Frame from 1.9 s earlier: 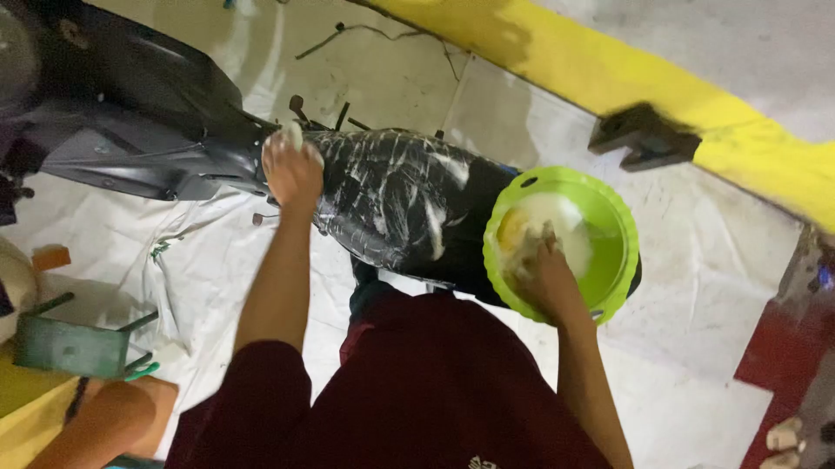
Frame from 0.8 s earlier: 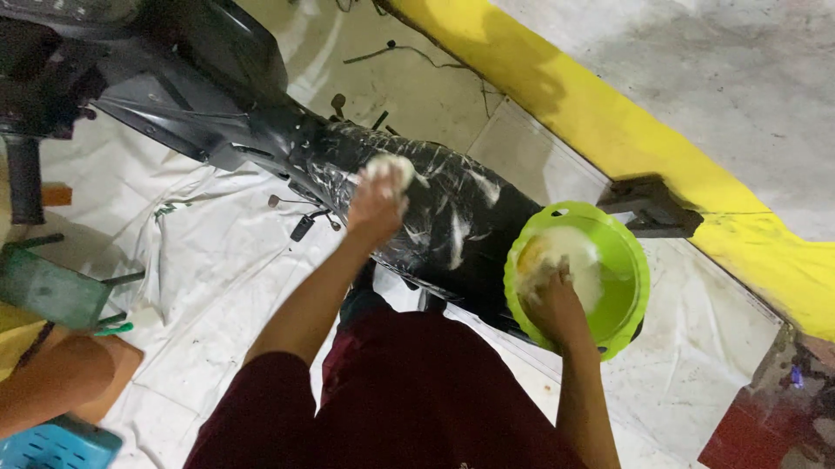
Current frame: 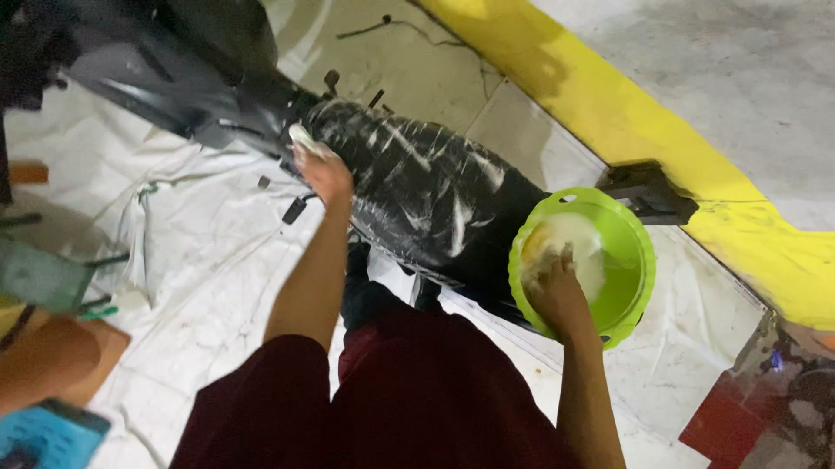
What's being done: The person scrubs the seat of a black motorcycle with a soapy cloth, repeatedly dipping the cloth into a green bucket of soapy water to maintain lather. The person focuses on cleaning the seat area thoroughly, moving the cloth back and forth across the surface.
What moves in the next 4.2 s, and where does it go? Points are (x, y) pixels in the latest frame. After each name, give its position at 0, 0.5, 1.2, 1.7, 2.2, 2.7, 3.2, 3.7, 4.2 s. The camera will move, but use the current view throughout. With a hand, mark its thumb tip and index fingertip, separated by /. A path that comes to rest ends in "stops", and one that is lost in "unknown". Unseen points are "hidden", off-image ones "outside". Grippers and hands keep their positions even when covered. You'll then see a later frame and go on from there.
pale green soapy sponge cloth: (305, 142) (410, 228) (411, 271) (448, 268) (443, 220) (467, 174) (356, 140) (334, 116) (439, 190)
lime green plastic bucket: (582, 267) (568, 265) (559, 268) (557, 269) (562, 268) (570, 272) (580, 266) (578, 262) (570, 263)
left hand: (317, 146)/(296, 141) (442, 246)/(429, 217) (438, 278)/(422, 260) (475, 278)/(457, 255) (474, 240)/(457, 211) (490, 194)/(487, 178) (392, 154)/(383, 133) (368, 126)/(374, 103) (468, 219)/(480, 189)
right hand: (527, 283)/(541, 264) (522, 290)/(538, 258) (528, 297)/(528, 256) (525, 297)/(527, 258) (519, 299)/(529, 260) (518, 298)/(527, 268) (526, 285)/(536, 251) (526, 279)/(533, 247) (517, 279)/(529, 246)

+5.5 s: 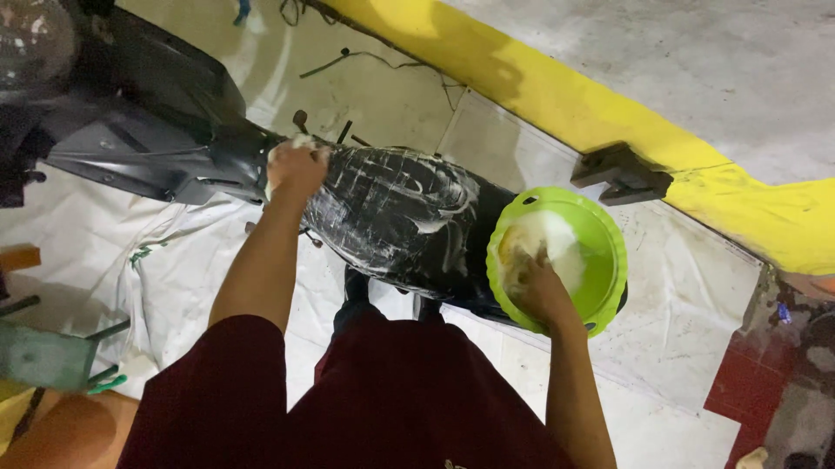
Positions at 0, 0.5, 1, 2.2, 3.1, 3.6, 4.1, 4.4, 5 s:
pale green soapy sponge cloth: (295, 156) (424, 212) (437, 217) (582, 262) (546, 263) (588, 268) (449, 240) (424, 216) (342, 169)
lime green plastic bucket: (556, 262) (555, 260) (563, 267) (599, 294) (599, 294) (599, 294) (599, 294) (599, 294) (566, 264)
left hand: (326, 148)/(307, 144) (463, 245)/(461, 207) (427, 204)/(410, 169) (569, 246)/(556, 226) (564, 256)/(545, 247) (598, 276)/(603, 252) (443, 237)/(441, 208) (448, 225)/(413, 201) (373, 189)/(351, 161)
right hand: (510, 285)/(520, 248) (506, 282)/(512, 250) (515, 273)/(527, 244) (615, 278)/(617, 251) (618, 286)/(617, 267) (609, 294)/(620, 261) (582, 266)/(590, 240) (578, 265)/(582, 243) (526, 287)/(548, 253)

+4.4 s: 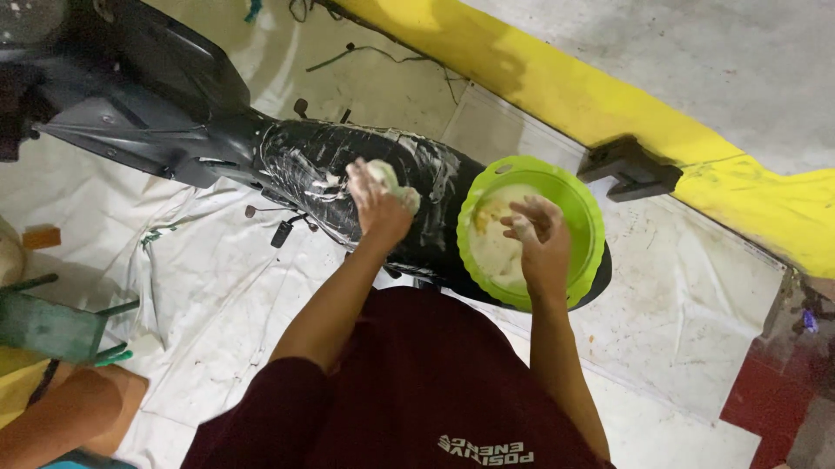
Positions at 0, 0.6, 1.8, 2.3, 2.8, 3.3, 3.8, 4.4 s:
pale green soapy sponge cloth: (386, 184) (310, 139) (360, 173) (256, 129) (277, 120) (420, 136) (294, 123) (305, 186)
lime green plastic bucket: (530, 233) (521, 227) (523, 223) (521, 217) (525, 220) (524, 224) (530, 222) (540, 220)
left hand: (409, 191)/(377, 169) (339, 159)/(319, 132) (382, 198)/(363, 180) (322, 159)/(312, 146) (286, 115)/(285, 124) (434, 151)/(427, 126) (312, 126)/(308, 117) (302, 178)/(284, 177)
right hand: (521, 219)/(528, 199) (485, 253)/(509, 220) (480, 246)/(504, 216) (479, 244)/(505, 213) (483, 244)/(505, 211) (483, 246)/(506, 215) (485, 249)/(510, 215) (497, 246)/(520, 217)

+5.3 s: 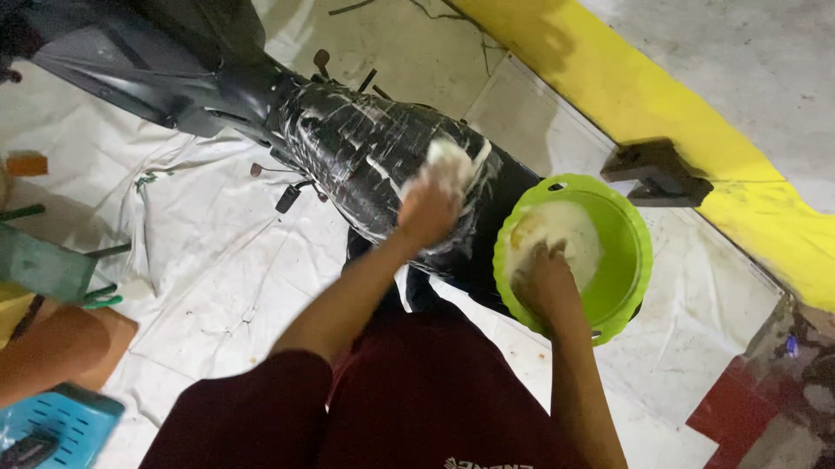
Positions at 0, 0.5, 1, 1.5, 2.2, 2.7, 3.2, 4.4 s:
pale green soapy sponge cloth: (445, 167) (348, 187) (388, 250) (386, 245) (431, 192) (469, 164) (343, 94) (407, 183)
lime green plastic bucket: (573, 259) (565, 257) (566, 251) (569, 252) (556, 254) (561, 258) (569, 259) (568, 252)
left hand: (459, 195)/(452, 164) (366, 192)/(354, 196) (404, 253)/(397, 245) (409, 238)/(376, 239) (442, 217)/(427, 196) (479, 185)/(485, 153) (373, 96)/(352, 105) (414, 198)/(413, 167)

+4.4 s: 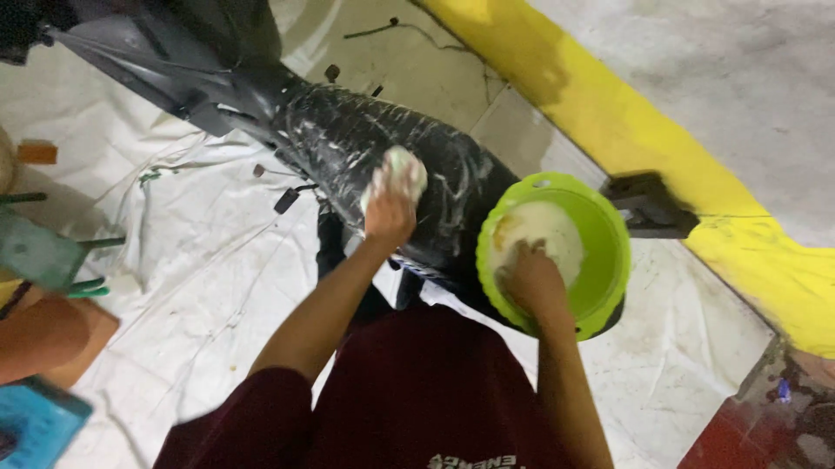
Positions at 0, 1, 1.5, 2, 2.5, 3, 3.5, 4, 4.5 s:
pale green soapy sponge cloth: (398, 177) (559, 243) (574, 265) (553, 256) (551, 259) (561, 240) (431, 164) (443, 151) (356, 102)
left hand: (403, 193)/(405, 162) (508, 255)/(512, 223) (573, 269)/(554, 212) (568, 249)/(543, 230) (556, 251)/(534, 255) (559, 237)/(543, 200) (461, 211)/(441, 186) (469, 176)/(455, 139) (379, 107)/(370, 93)
right hand: (502, 271)/(524, 244) (556, 269)/(555, 243) (597, 280)/(600, 257) (562, 281)/(570, 261) (567, 284)/(568, 271) (575, 273)/(580, 257) (524, 287)/(536, 257) (509, 270)/(526, 254) (517, 269)/(522, 256)

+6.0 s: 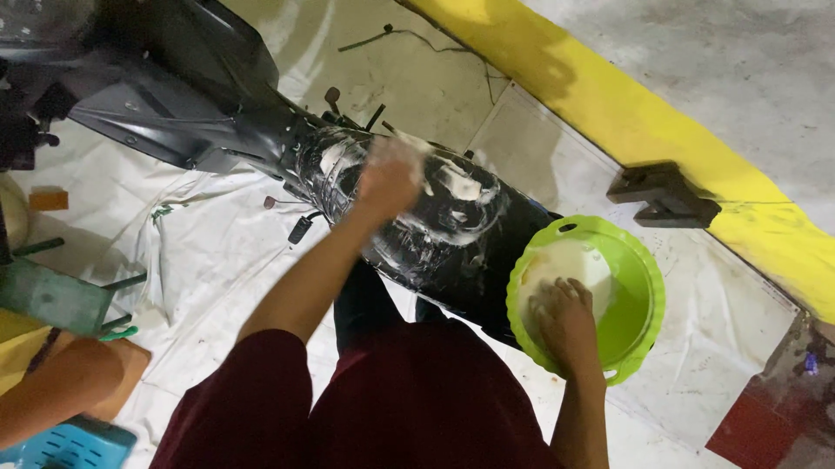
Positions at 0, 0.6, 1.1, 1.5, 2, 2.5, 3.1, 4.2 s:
pale green soapy sponge cloth: (401, 152) (312, 167) (425, 281) (372, 251) (394, 231) (481, 261) (466, 210) (343, 153)
left hand: (422, 170)/(416, 143) (322, 165)/(299, 154) (443, 281)/(412, 270) (367, 246)/(351, 243) (423, 254)/(410, 220) (493, 283)/(498, 250) (490, 232)/(474, 190) (356, 133)/(338, 127)
right hand: (538, 307)/(543, 288) (530, 323)/(541, 293) (536, 327)/(547, 292) (535, 325)/(545, 292) (530, 325)/(542, 293) (532, 335)/(541, 309) (529, 325)/(540, 290) (528, 321)/(535, 295)

